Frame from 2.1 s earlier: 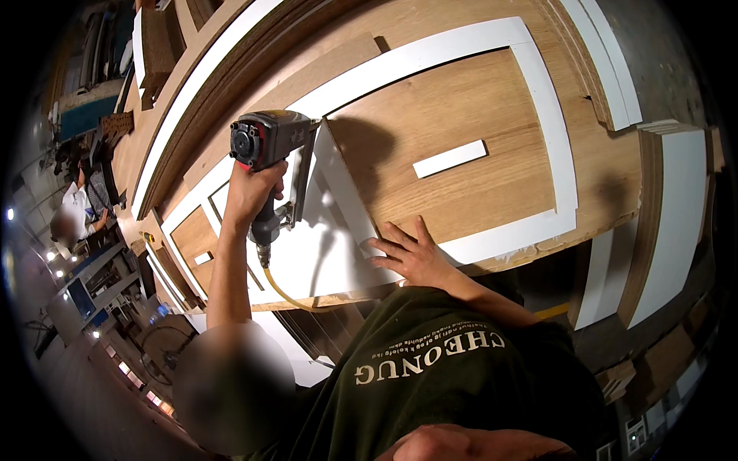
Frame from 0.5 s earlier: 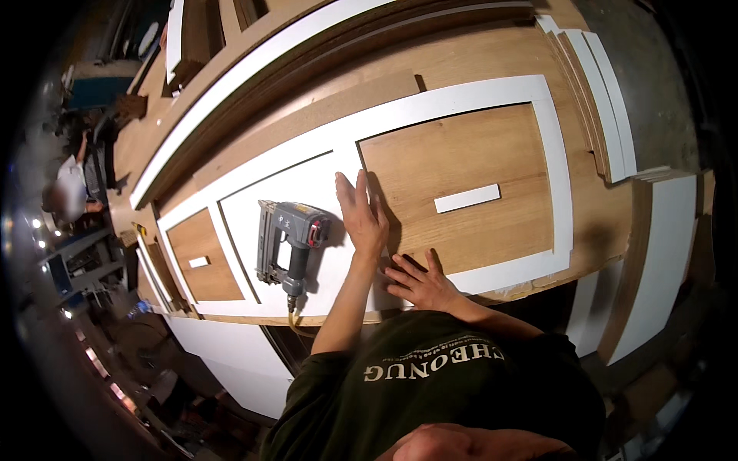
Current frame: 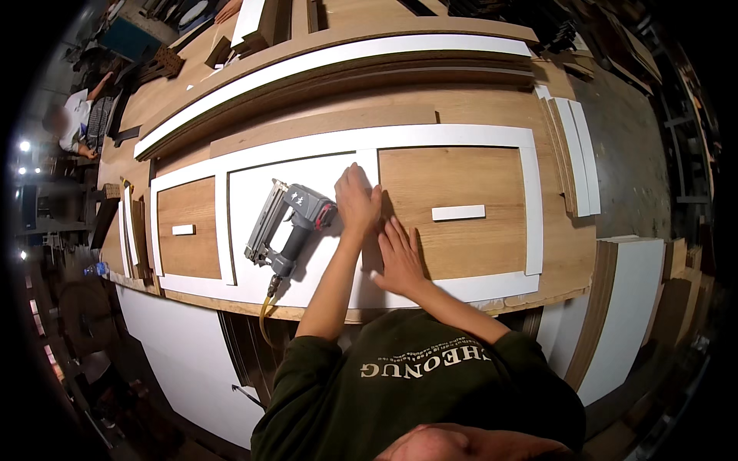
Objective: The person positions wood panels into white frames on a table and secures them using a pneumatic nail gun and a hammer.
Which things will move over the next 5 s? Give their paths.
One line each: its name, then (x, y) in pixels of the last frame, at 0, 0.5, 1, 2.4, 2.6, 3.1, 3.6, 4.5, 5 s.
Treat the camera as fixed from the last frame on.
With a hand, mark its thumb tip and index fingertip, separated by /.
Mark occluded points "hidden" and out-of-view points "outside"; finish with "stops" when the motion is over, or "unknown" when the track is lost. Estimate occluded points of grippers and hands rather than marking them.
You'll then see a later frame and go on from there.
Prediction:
grey pneumatic nail gun: (288, 226) (288, 226) (293, 213) (332, 154) (332, 154) (317, 155) (321, 157) (323, 146) (321, 148)
left hand: (378, 188)/(357, 163) (342, 221)/(324, 197) (314, 229)/(289, 201) (336, 161)/(334, 160) (338, 160)/(335, 159) (324, 159)/(322, 158) (327, 162)/(324, 163) (331, 152)/(330, 150) (328, 153)/(325, 154)
right hand: (369, 271)/(378, 231) (359, 223)/(373, 186) (361, 214)/(376, 179) (353, 220)/(372, 184) stops

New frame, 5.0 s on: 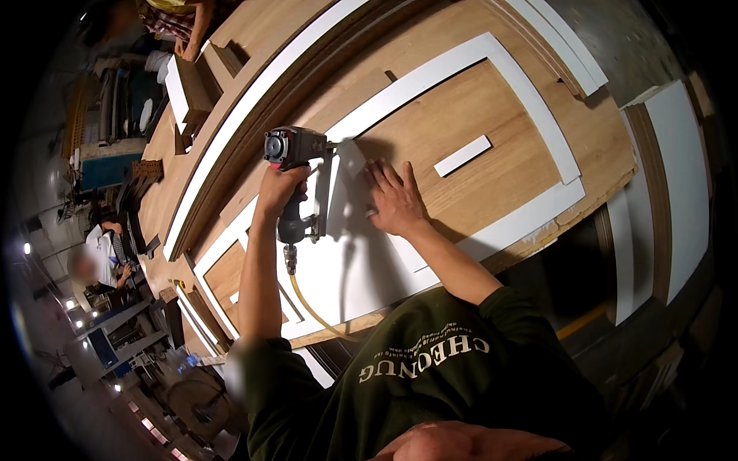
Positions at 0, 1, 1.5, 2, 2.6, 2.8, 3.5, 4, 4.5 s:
grey pneumatic nail gun: (297, 169) (237, 242) (268, 208) (255, 218) (244, 241) (245, 242) (298, 297) (296, 289) (377, 348)
left hand: (306, 170)/(305, 172) (239, 238)/(240, 238) (272, 206)/(274, 210) (256, 217)/(257, 220) (244, 237)/(247, 237) (248, 236)/(250, 240) (303, 302)/(299, 303) (313, 307)/(305, 299) (393, 356)/(386, 351)

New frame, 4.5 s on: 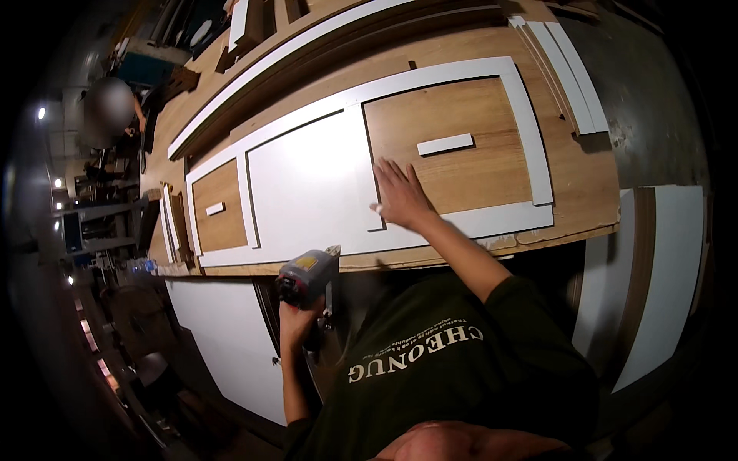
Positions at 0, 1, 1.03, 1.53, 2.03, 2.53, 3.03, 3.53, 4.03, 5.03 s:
grey pneumatic nail gun: (309, 282) (330, 167) (331, 166) (318, 166) (316, 169) (315, 207) (341, 234) (341, 232) (323, 235) (316, 231)
left hand: (320, 296)/(317, 290) (334, 171)/(334, 172) (334, 170)/(334, 171) (325, 170)/(326, 168) (322, 173)/(322, 173) (320, 215)/(321, 209) (341, 250)/(338, 244) (342, 249)/(339, 245) (327, 251)/(326, 245) (325, 250)/(320, 239)
right hand: (373, 204)/(378, 165) (384, 216)/(386, 176) (383, 216)/(386, 176) (384, 215)/(387, 178) (386, 217)/(389, 182) (388, 212)/(390, 177) (383, 207)/(390, 175) (381, 208)/(389, 175) (385, 206)/(391, 175) (462, 180)/(472, 156)

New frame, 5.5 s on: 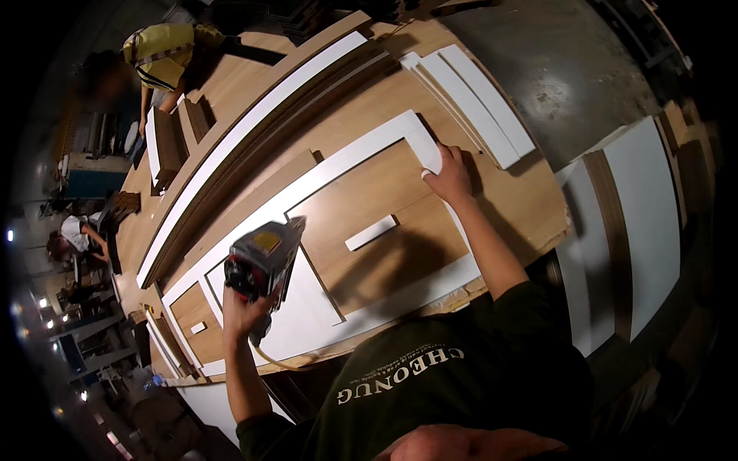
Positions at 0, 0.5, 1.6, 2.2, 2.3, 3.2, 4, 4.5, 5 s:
grey pneumatic nail gun: (263, 265) (329, 153) (288, 367) (280, 410) (274, 415) (271, 404) (267, 413) stops
wood panel with white handle: (371, 233) (371, 233) (371, 233) (371, 233) (371, 233) (371, 233) (383, 222) (388, 221) (397, 195)
left hand: (276, 283)/(266, 269) (329, 187)/(318, 184) (304, 365)/(302, 365) (301, 403)/(297, 403) (294, 409)/(291, 408) (276, 397)/(276, 403) (293, 312)/(275, 297) (290, 316)/(274, 301) (296, 313)/(279, 296)
right hand: (425, 170)/(442, 142) (428, 175)/(441, 148) (442, 219)/(448, 195) (374, 227)/(366, 209) (361, 230)/(352, 213) (294, 321)/(290, 308) (402, 231)/(391, 207) (400, 223)/(393, 210) (419, 193)/(409, 186)

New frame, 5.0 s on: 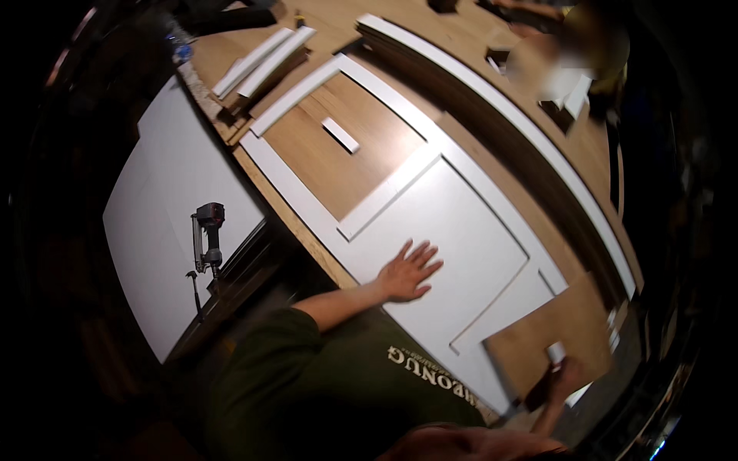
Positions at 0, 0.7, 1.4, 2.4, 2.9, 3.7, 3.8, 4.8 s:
wood panel with white handle: (552, 349) (547, 367) (543, 343) hidden hidden hidden hidden hidden
wood panel with white handle: (340, 136) (342, 134) (369, 101) (484, 277) (171, 202) (141, 275) (153, 265) (153, 265)
left hand: (427, 286)/(439, 260) (359, 129)/(332, 122) (366, 107)/(359, 76) (461, 250)/(456, 234) (217, 206)/(215, 198) (197, 270)/(195, 274) (193, 266)/(189, 269) (410, 192)/(417, 167)
right hand: (559, 365)/(565, 361) (545, 390)/(557, 384) (542, 362)/(555, 356) (513, 313)/(520, 312) (388, 185)/(406, 162) (304, 224)/(324, 208) (316, 231)/(339, 216) (548, 213)/(566, 203)

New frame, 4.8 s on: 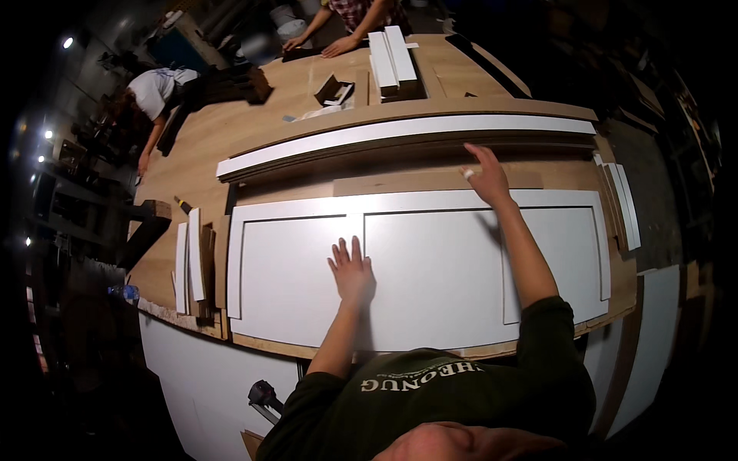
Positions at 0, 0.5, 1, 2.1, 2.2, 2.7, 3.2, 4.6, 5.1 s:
grey pneumatic nail gun: (265, 400) (265, 400) (265, 400) (265, 400) (265, 400) (265, 400) (280, 401) (381, 318) (355, 309)
left hand: (366, 260)/(352, 240) (351, 264)/(339, 247) (343, 268)/(335, 255) (350, 260)/(340, 244) (349, 261)/(339, 245) (331, 290)/(314, 283) (303, 398)/(295, 402) (343, 340)/(324, 338) (252, 309)/(247, 303)
right hand: (463, 168)/(468, 145) (490, 267)/(511, 252) (491, 269)/(508, 254) (495, 291)/(512, 273) (494, 290)/(511, 272) (516, 277)/(530, 260) (346, 338)/(336, 326) (417, 303)/(401, 311) (398, 306)/(387, 314)

